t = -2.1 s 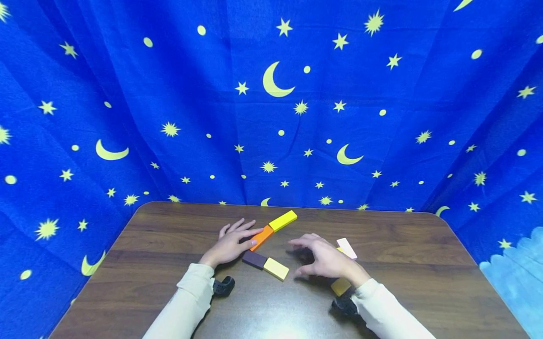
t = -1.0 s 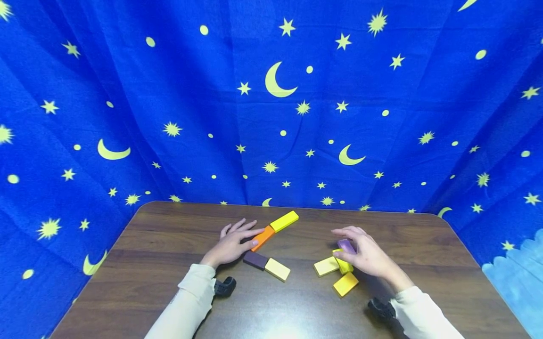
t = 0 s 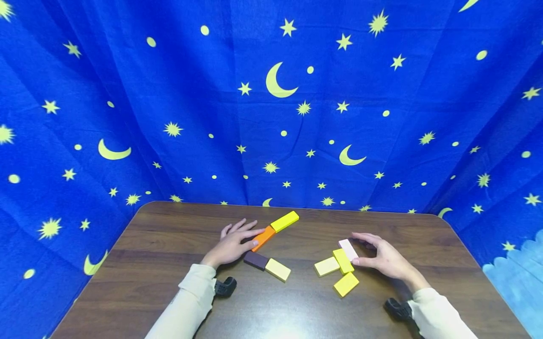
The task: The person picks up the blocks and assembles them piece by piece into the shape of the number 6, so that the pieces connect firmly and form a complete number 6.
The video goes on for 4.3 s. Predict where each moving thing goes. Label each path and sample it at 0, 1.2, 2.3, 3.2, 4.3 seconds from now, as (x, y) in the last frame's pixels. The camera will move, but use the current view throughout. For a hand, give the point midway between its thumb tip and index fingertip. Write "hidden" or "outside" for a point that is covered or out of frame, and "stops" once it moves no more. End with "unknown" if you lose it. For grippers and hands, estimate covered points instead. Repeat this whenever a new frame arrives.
pale pink block: (349, 250) (349, 250) (354, 248) (347, 254) (331, 266)
right hand: (350, 247) (345, 251) (350, 250) (343, 256) (327, 267)

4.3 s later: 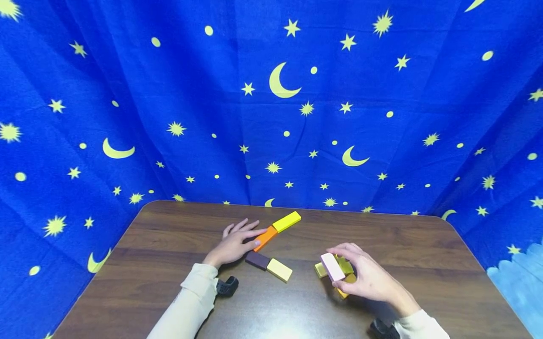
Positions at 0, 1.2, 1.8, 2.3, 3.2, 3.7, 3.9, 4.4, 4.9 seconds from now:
pale pink block: (333, 267) (310, 286) (306, 287) (306, 289) stops
right hand: (329, 268) (306, 287) (303, 288) (302, 291) (296, 290) stops

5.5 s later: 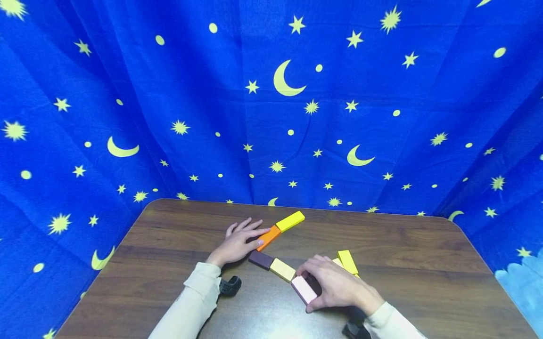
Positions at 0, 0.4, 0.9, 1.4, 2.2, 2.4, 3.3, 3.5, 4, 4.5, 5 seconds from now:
right hand: (299, 294) (299, 295) (299, 297) (297, 297) (318, 267) (329, 260) (345, 253) (345, 256) (343, 261) stops

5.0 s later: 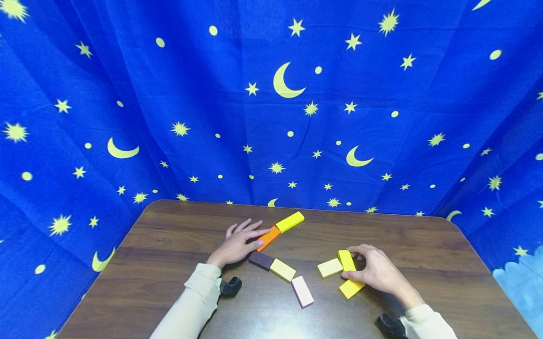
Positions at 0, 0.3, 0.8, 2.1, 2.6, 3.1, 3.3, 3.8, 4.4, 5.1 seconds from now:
yellow block: (347, 261) (348, 259) (346, 259) (324, 275) (312, 285) (299, 298) (294, 305) (290, 312) (290, 315) (293, 316)
right hand: (343, 263) (346, 260) (343, 260) (321, 275) (307, 286) (294, 301) (290, 308) (285, 315) (286, 319) (288, 320)

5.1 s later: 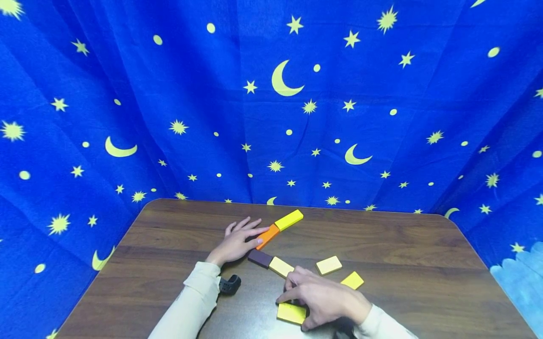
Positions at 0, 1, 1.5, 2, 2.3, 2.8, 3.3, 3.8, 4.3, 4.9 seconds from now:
right hand: (287, 317) (294, 317) (294, 310) (298, 322) (298, 326) (299, 328) (299, 328) (297, 328) (295, 330) (303, 319)

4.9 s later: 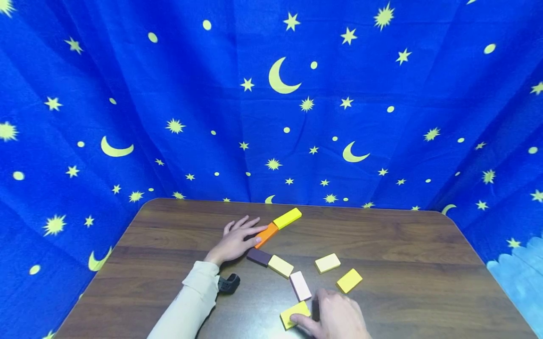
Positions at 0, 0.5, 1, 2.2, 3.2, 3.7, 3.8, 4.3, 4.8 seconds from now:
yellow block: (350, 281) (350, 281) (350, 281) (349, 279) (349, 272) (342, 266) (339, 265) (324, 266) (307, 271)
right hand: (302, 316) (340, 278) (353, 279) (344, 282) (343, 272) (336, 266) (334, 266) (319, 267) (302, 271)

